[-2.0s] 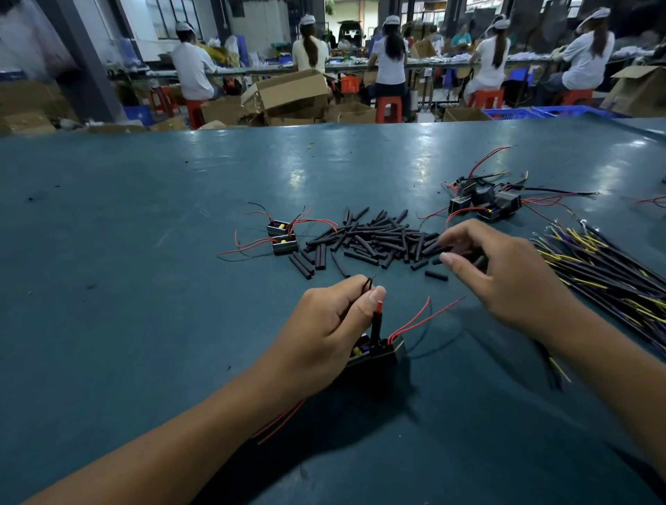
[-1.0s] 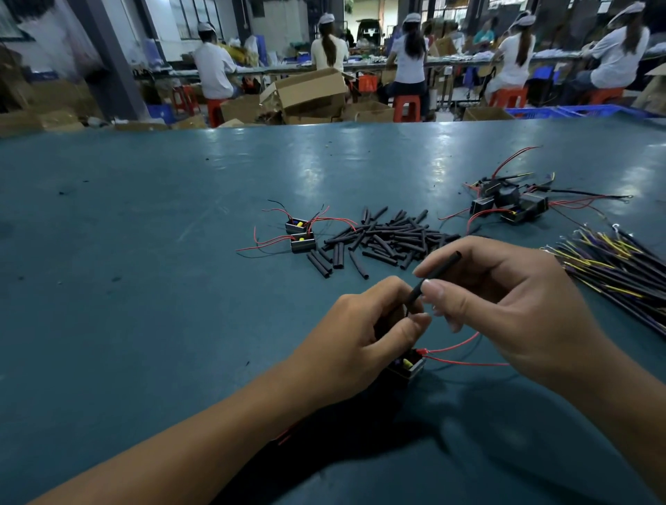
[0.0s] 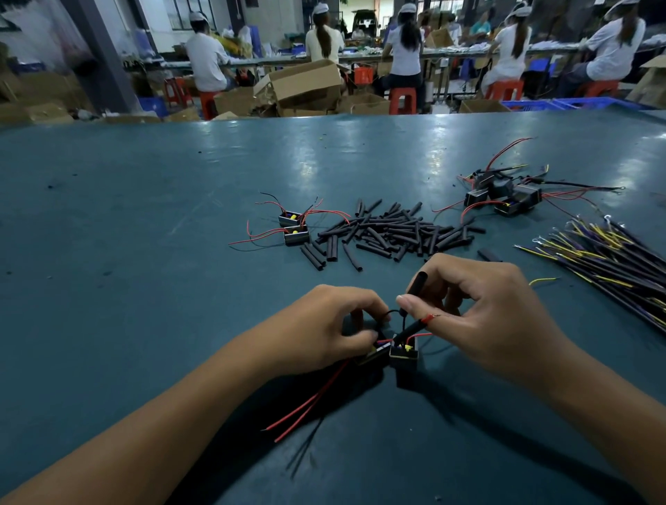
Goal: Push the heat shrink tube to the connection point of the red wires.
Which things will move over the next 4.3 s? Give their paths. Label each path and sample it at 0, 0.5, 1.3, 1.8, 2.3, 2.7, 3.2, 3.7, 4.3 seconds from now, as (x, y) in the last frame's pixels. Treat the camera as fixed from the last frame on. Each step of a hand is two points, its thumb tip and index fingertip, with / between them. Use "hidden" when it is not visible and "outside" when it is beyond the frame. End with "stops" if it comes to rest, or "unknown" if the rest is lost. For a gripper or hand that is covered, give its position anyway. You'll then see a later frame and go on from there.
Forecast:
black module assembly with red wires: (393, 353) (388, 350) (388, 353) (392, 352) (392, 349) (386, 351) (382, 352) (396, 346) (351, 302)
black heat shrink tube: (415, 287) (422, 300) (434, 303) (432, 299) (425, 305) (418, 306) (434, 337) (442, 355) (391, 292)
left hand: (374, 332)/(387, 325) (378, 352)/(390, 328) (379, 341)/(387, 335) (409, 323)/(402, 318) (376, 355)/(386, 329) (379, 352)/(373, 339) (373, 345)/(366, 337) (423, 365)/(422, 334) (380, 299)/(372, 297)
right hand: (401, 297)/(418, 302) (404, 314)/(415, 314) (412, 324)/(423, 324) (402, 327)/(409, 319) (403, 368)/(396, 341) (398, 363)/(390, 338) (395, 373)/(381, 319) (416, 356)/(394, 318) (573, 251)/(576, 247)

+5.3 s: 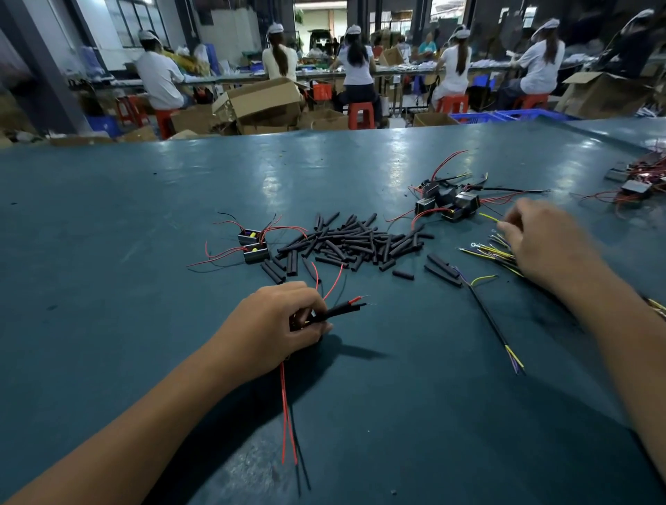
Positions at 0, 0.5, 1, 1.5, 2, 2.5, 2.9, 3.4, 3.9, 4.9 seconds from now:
black cable with yellow and purple wires: (552, 244) (426, 302) (391, 333) (396, 336) (403, 332) (403, 316) (408, 322) (409, 317) (421, 332) (426, 330)
left hand: (329, 325)/(322, 321) (326, 324)/(313, 305) (339, 288)/(335, 284) (334, 289)/(331, 296) (335, 306)/(337, 313) (345, 292)/(347, 282) (346, 294)/(344, 300) (353, 303)/(347, 299) (344, 294)/(346, 301) (348, 293)/(356, 280)
right hand: (501, 223)/(508, 226) (394, 257)/(383, 265) (355, 300)/(348, 304) (353, 296)/(347, 302) (349, 299)/(354, 308) (363, 290)/(368, 301) (356, 299)/(365, 308) (361, 294)/(368, 304) (361, 301)/(371, 307) (369, 293)/(378, 301)

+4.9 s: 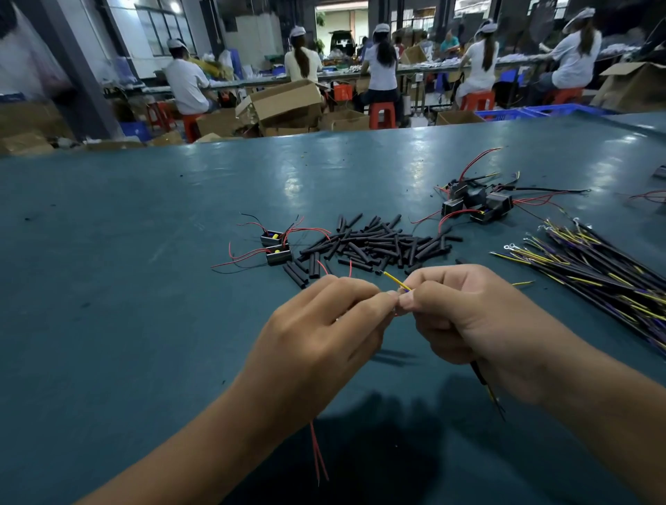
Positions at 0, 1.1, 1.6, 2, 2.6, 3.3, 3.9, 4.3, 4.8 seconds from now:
black cable with yellow and purple wires: (462, 347) (450, 323) (463, 361) (447, 343) (463, 351) (454, 356) (440, 306) (446, 315) (443, 311)
left hand: (376, 304)/(385, 290) (363, 298)/(368, 296) (369, 300)/(374, 303) (374, 312)/(379, 323) (376, 300)/(384, 290) (374, 319)/(377, 327) (362, 314)/(362, 328) (362, 291)/(362, 296) (361, 286)/(340, 293)
right hand: (398, 304)/(409, 313) (391, 297)/(405, 309) (393, 312)/(405, 318) (382, 306)/(394, 321) (398, 310)/(401, 317) (383, 317)/(398, 328) (390, 306)/(394, 302) (388, 295)/(393, 298) (389, 286)/(388, 293)

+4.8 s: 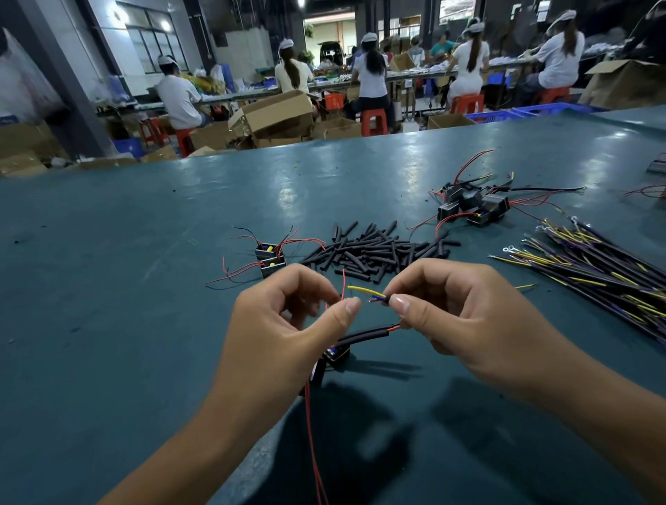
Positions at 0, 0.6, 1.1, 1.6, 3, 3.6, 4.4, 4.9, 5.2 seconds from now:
black cable with yellow and purple wires: (447, 328) (439, 334) (439, 347) (448, 347) (442, 349) (442, 354) (451, 355) (461, 365) (471, 378)
left hand: (361, 304)/(339, 312) (369, 305)/(358, 306) (372, 312)/(375, 316) (387, 327)/(390, 333) (396, 327)/(400, 329) (379, 325)/(381, 337) (382, 326)/(385, 336) (382, 323)/(386, 313) (372, 315)/(371, 321)
right hand: (390, 303)/(389, 311) (382, 310)/(382, 314) (376, 305)/(381, 322) (391, 319)/(397, 329) (386, 287)/(395, 329) (392, 311)/(398, 325) (392, 322)/(402, 334) (391, 310)/(406, 326) (395, 318)/(408, 330)

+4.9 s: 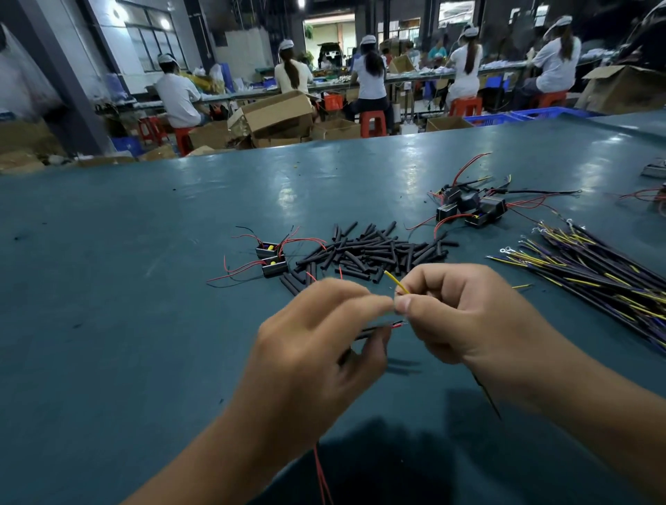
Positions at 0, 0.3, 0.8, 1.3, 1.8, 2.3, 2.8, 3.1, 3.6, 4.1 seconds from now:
black cable with yellow and purple wires: (456, 354) (465, 367) (443, 335) (469, 370) (460, 354) (468, 358) (477, 375) (464, 363) (464, 365) (465, 380)
left hand: (379, 314)/(383, 304) (369, 306)/(369, 313) (380, 334)/(386, 344) (379, 317)/(378, 317) (378, 315)/(381, 324) (378, 313)/(388, 309) (375, 312)/(372, 319) (383, 331)/(387, 342) (380, 325)/(384, 319) (381, 312)/(378, 323)
right hand: (388, 302)/(402, 317) (392, 310)/(405, 321) (393, 329)/(395, 330) (395, 319)/(402, 327) (388, 311)/(402, 327) (401, 309)/(413, 326) (397, 320)/(444, 314) (391, 322)/(406, 336) (395, 319)/(408, 330) (387, 320)/(391, 333)

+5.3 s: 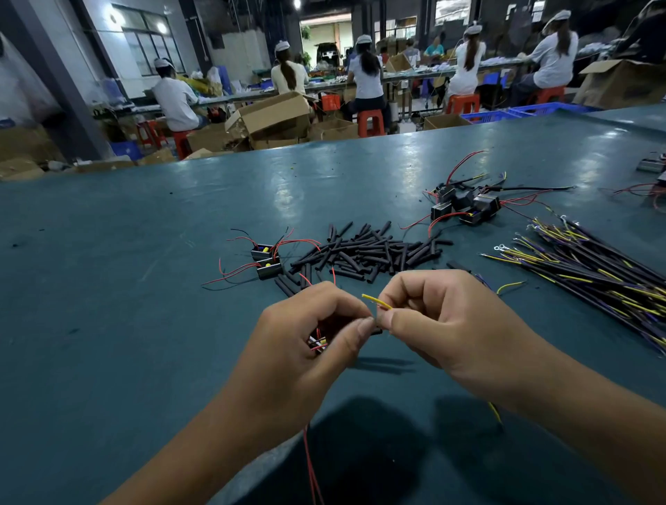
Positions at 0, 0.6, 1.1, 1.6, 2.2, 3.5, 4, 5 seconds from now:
black module assembly with red wires: (317, 343) (317, 343) (317, 343) (317, 343) (317, 343) (317, 343) (321, 342) (315, 329)
black heat shrink tube: (372, 330) (372, 330) (372, 330) (372, 330) (372, 330) (372, 330) (361, 335) (355, 314)
black cable with yellow and purple wires: (445, 359) (452, 360) (444, 359) (443, 353) (431, 346) (422, 338) (455, 322) (444, 323)
left hand: (368, 319)/(369, 329) (369, 320)/(367, 304) (371, 309)/(366, 324) (389, 347)/(383, 365) (359, 307)/(353, 324) (291, 268)/(295, 279) (362, 338)/(353, 324) (344, 316)/(329, 319)
right hand: (372, 320)/(381, 333) (381, 315)/(391, 326) (398, 282)/(380, 320) (360, 312)/(410, 339) (392, 311)/(367, 293) (388, 297)/(383, 289) (409, 285)/(411, 283) (399, 292)/(400, 300)

